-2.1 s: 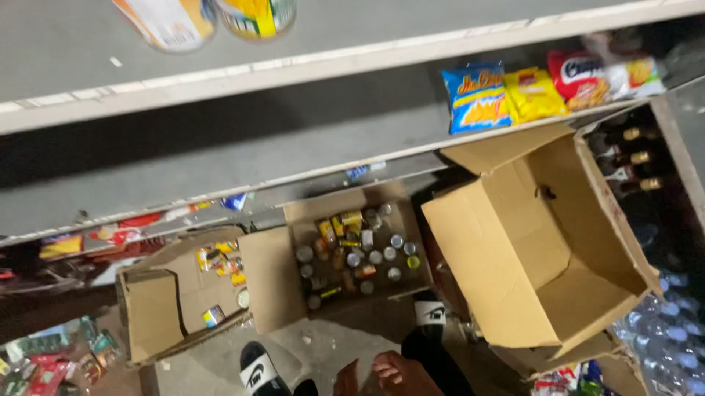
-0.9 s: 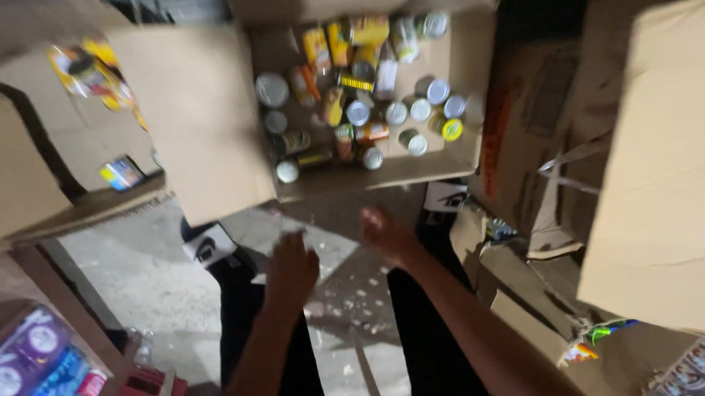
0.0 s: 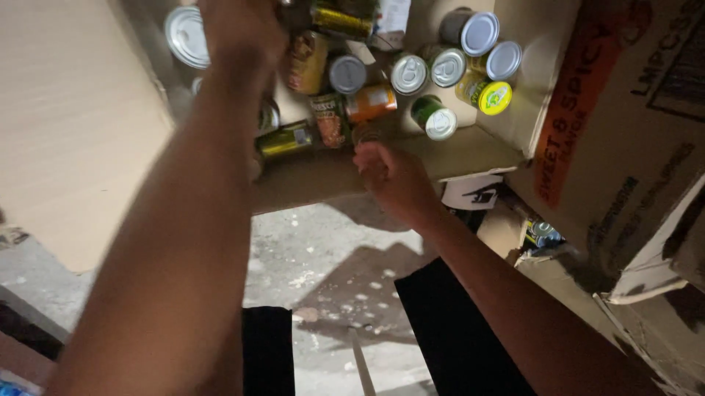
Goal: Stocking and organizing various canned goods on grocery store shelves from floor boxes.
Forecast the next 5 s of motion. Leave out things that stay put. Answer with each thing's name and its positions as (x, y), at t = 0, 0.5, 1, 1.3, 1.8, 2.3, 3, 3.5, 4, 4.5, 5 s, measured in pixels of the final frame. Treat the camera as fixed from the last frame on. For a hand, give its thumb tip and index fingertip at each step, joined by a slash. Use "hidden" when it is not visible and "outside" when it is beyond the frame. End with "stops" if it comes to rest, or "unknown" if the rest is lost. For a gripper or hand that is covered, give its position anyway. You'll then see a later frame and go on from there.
yellow Wow Ulam caldereta can: outside outside (213, 156) (177, 174) (181, 187) (175, 213) (65, 383) hidden hidden hidden hidden
orange-yellow Wow Ulam can: (248, 32) (248, 32) (248, 32) (248, 32) (244, 70) (292, 106) (331, 237) outside hidden hidden hidden
right hand: (368, 165)/(361, 151) (379, 165)/(375, 151) (340, 119)/(334, 102) (277, 24)/outside (258, 72)/(252, 37) (321, 117)/(311, 73) (347, 168)/(282, 159) outside unknown

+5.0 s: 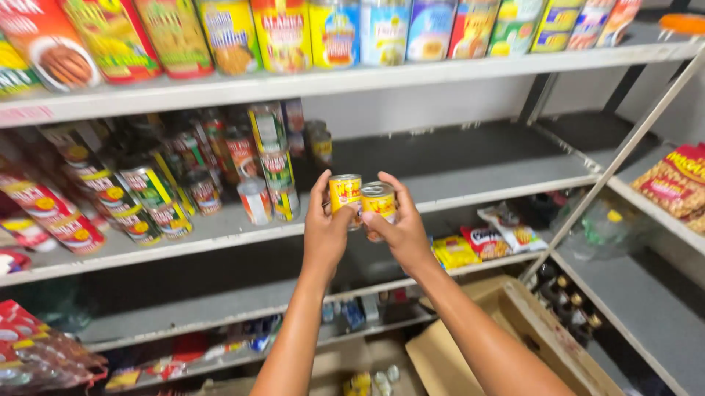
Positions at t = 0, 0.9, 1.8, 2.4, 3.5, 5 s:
yellow Wow Ulam caldereta can: (346, 199) (319, 154) (324, 148) (324, 148) (324, 148) hidden
orange-yellow Wow Ulam can: (378, 207) (338, 170) (333, 168) (331, 167) (332, 171) hidden
left hand: (352, 208)/(330, 172) (322, 175)/(307, 155) (329, 175)/(320, 160) (334, 179)/(327, 171) (329, 190)/(322, 185) outside
right hand: (368, 215)/(380, 176) (332, 186)/(342, 158) (334, 185)/(333, 164) (335, 182)/(332, 162) (348, 182)/(343, 167) outside

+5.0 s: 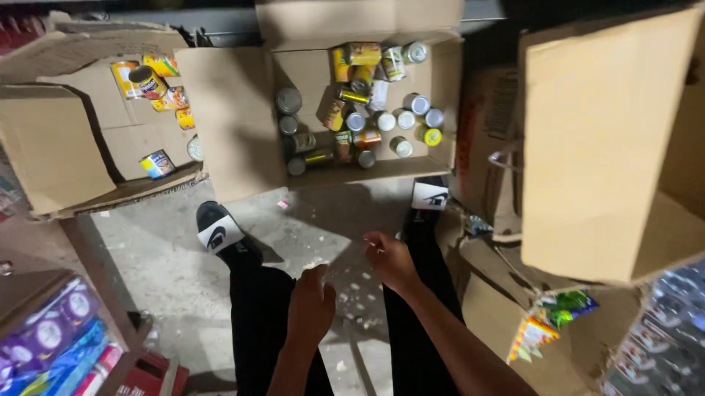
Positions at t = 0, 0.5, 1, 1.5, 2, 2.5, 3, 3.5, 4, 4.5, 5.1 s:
yellow Wow Ulam can with silver pull-tab lid: (287, 124) (287, 124) (302, 123) (315, 122) (349, 174) (332, 173) (329, 173) (329, 177) (341, 191) (341, 209) (528, 302)
yellow Wow Ulam can with blue badge: (367, 139) (367, 139) (367, 139) (367, 139) (367, 139) (367, 139) (366, 140) (360, 159) (365, 185) (366, 190) (530, 145)
left hand: (327, 284)/(321, 267) (300, 166)/(296, 154) (303, 124)/(293, 110) (310, 127)/(296, 123) (330, 180)/(342, 185) (335, 182)/(331, 176) (332, 185)/(326, 180) (333, 193)/(326, 170) (336, 210)/(344, 190) (334, 231)/(344, 200) (468, 372)/(555, 219)
right hand: (369, 247)/(367, 237) (375, 194)/(374, 189) (378, 179)/(377, 172) (388, 180)/(388, 175) (368, 167)/(366, 160) (366, 150)/(370, 143) (367, 140)/(374, 144) (363, 169)/(364, 142) (374, 195)/(359, 165) (373, 196)/(370, 170) (583, 304)/(657, 143)

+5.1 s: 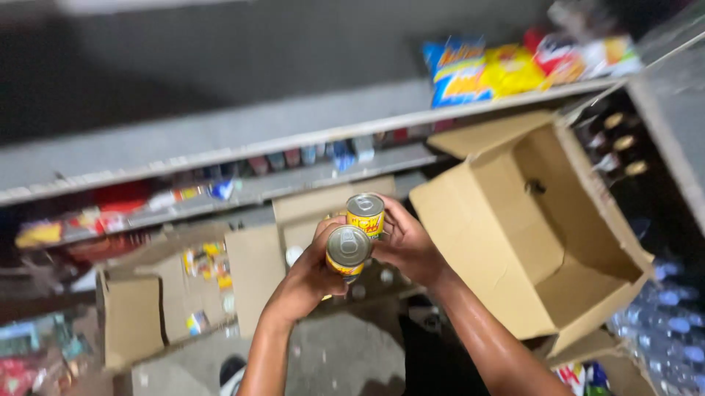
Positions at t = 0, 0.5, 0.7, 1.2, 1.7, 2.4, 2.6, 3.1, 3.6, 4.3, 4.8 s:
yellow Wow Ulam can with silver pull-tab lid: (348, 252) (360, 41) outside outside outside outside outside outside outside outside outside
yellow Wow Ulam can with blue badge: (366, 216) outside outside outside outside outside outside outside outside outside outside
left hand: (339, 290)/(354, 227) (429, 130)/outside (426, 62)/outside (406, 8)/outside outside outside outside outside outside outside outside
right hand: (365, 248)/(364, 197) outside outside outside outside outside outside outside outside outside outside

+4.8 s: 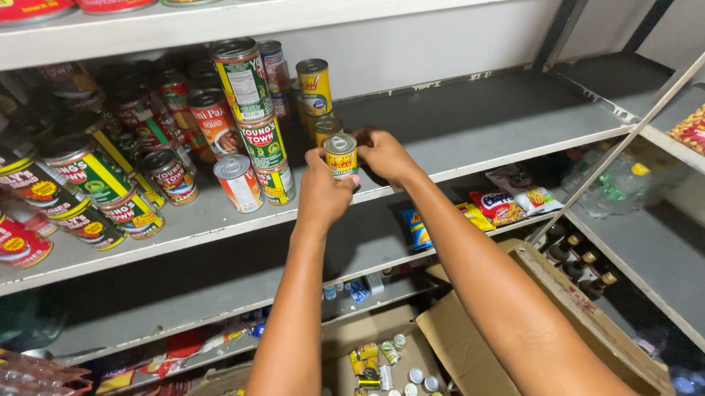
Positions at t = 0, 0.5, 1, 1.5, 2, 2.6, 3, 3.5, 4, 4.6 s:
yellow Wow Ulam can with silver pull-tab lid: (342, 157) (314, 168) stops
yellow can with green logo: (357, 363) (357, 363) (357, 363) (357, 363) (357, 363) (357, 363) (357, 363) (358, 360) (346, 371) outside
yellow can with green logo: hidden hidden hidden (372, 365) (372, 365) (372, 365) (372, 365) (373, 360) (365, 370) outside
left hand: (357, 177)/(325, 153) (364, 313)/(346, 294) outside outside outside outside (371, 394)/(359, 382) (378, 365)/(369, 359) (365, 377)/(358, 375) outside
right hand: (358, 149)/(349, 140) (384, 271)/(384, 276) outside outside outside outside outside outside outside outside/(372, 390)

